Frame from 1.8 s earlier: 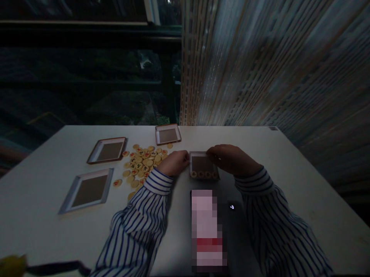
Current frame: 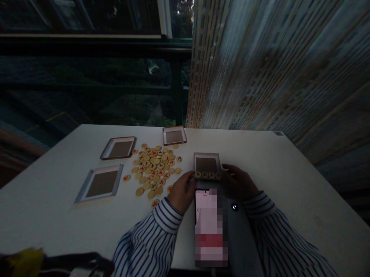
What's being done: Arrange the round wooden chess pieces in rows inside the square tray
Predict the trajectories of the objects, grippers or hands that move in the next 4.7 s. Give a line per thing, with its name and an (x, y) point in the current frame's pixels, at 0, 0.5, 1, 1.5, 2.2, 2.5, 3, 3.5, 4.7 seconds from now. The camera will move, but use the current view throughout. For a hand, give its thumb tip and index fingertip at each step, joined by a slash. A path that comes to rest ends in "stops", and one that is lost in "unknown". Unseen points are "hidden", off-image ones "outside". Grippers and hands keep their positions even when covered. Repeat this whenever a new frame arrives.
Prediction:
round wooden chess piece: (178, 171) (178, 171) (178, 171) (178, 171) (177, 170) (176, 169) (173, 165) (171, 166) (171, 161)
left hand: (194, 181)/(195, 172) (175, 181)/(177, 173) (144, 165)/(145, 159) (159, 161)/(162, 157) (162, 166)/(165, 161) (163, 166)/(165, 161) (165, 167)/(168, 162) (170, 171)/(171, 162) (171, 169)/(171, 163)
right hand: (225, 172)/(222, 166) (228, 168)/(225, 164) (211, 168)/(207, 165) (185, 167)/(183, 163) (178, 172)/(179, 172) (179, 172)/(179, 173) (175, 167)/(173, 166) stops

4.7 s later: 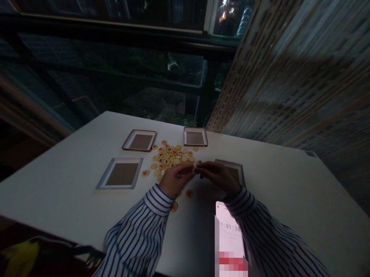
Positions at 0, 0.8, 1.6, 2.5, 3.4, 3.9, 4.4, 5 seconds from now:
round wooden chess piece: (195, 165) (197, 167) (203, 166) (234, 152) (232, 156) stops
left hand: (194, 174)/(194, 166) (193, 172)/(192, 164) (202, 170)/(200, 162) (233, 153)/(230, 147) (232, 155)/(229, 154) (232, 153)/(228, 151) (232, 154)/(229, 152) (232, 156)/(231, 155)
right hand: (198, 171)/(195, 170) (203, 170)/(198, 168) (227, 166)/(222, 163) (237, 157)/(233, 152) stops

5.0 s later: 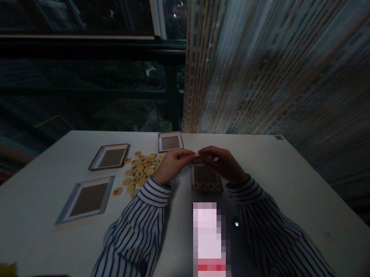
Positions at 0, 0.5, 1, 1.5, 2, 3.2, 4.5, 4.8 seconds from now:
left hand: (197, 157)/(198, 156) (196, 157)/(197, 156) (195, 155)/(196, 153) (194, 156)/(195, 155) (195, 157)/(196, 157) (191, 164)/(191, 165) (190, 168)/(191, 166) (191, 168)/(191, 166)
right hand: (201, 158)/(198, 155) (200, 159)/(197, 156) (201, 158)/(198, 155) (201, 159)/(198, 156) (198, 163)/(195, 160) (198, 174)/(197, 172) unknown

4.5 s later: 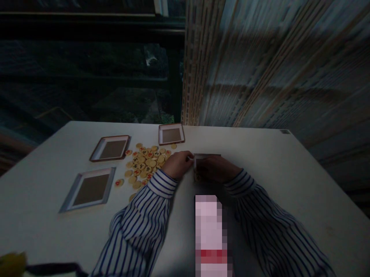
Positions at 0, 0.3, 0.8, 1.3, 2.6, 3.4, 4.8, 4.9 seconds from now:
left hand: (193, 161)/(194, 159) (193, 161)/(194, 159) (193, 161)/(194, 159) (193, 160)/(194, 158) (194, 209)/(199, 204) (187, 209)/(191, 204) (148, 172)/(153, 167) (148, 173)/(153, 166)

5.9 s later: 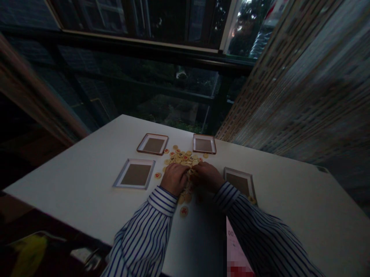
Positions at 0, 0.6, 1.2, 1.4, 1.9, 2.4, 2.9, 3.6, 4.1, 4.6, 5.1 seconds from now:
round wooden chess piece: hidden (193, 168) (195, 170) (196, 171) (199, 175) (209, 177) (221, 177) (233, 178) (238, 178) (237, 179) hidden
left hand: (184, 174)/(190, 169) (186, 168)/(189, 165) (192, 170)/(192, 168) (194, 171)/(194, 169) (197, 174)/(197, 171) (208, 176)/(207, 173) (220, 177)/(218, 174) (231, 177)/(229, 174) (236, 177)/(235, 174) (235, 178)/(235, 176) (230, 179)/(231, 176)
right hand: (193, 176)/(192, 170) (193, 174)/(195, 168) (194, 176)/(196, 169) (196, 177)/(197, 170) (199, 180)/(202, 174) (208, 182)/(210, 176) (220, 183)/(222, 177) (232, 183)/(232, 177) (239, 183)/(234, 176) (239, 184)/(236, 179) (239, 183)/(237, 179)

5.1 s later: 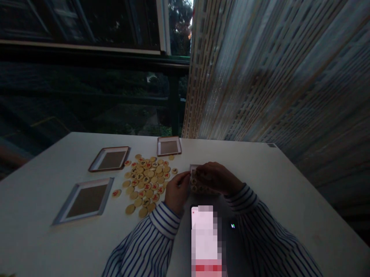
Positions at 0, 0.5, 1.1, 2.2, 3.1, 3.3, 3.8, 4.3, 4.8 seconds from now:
left hand: (190, 177)/(192, 173) (190, 182)/(192, 176) (189, 183)/(192, 177) (190, 183)/(192, 177) (190, 184)/(192, 178) (190, 184)/(192, 177) (189, 183)/(191, 177) (187, 182)/(188, 175) (157, 191)/(159, 184)
right hand: (198, 178)/(197, 174) (202, 179)/(201, 176) (201, 181)/(202, 181) (203, 182)/(204, 184) (203, 182)/(204, 185) (203, 182)/(203, 185) (204, 180)/(203, 181) (202, 175)/(201, 175) (190, 181)/(190, 181)

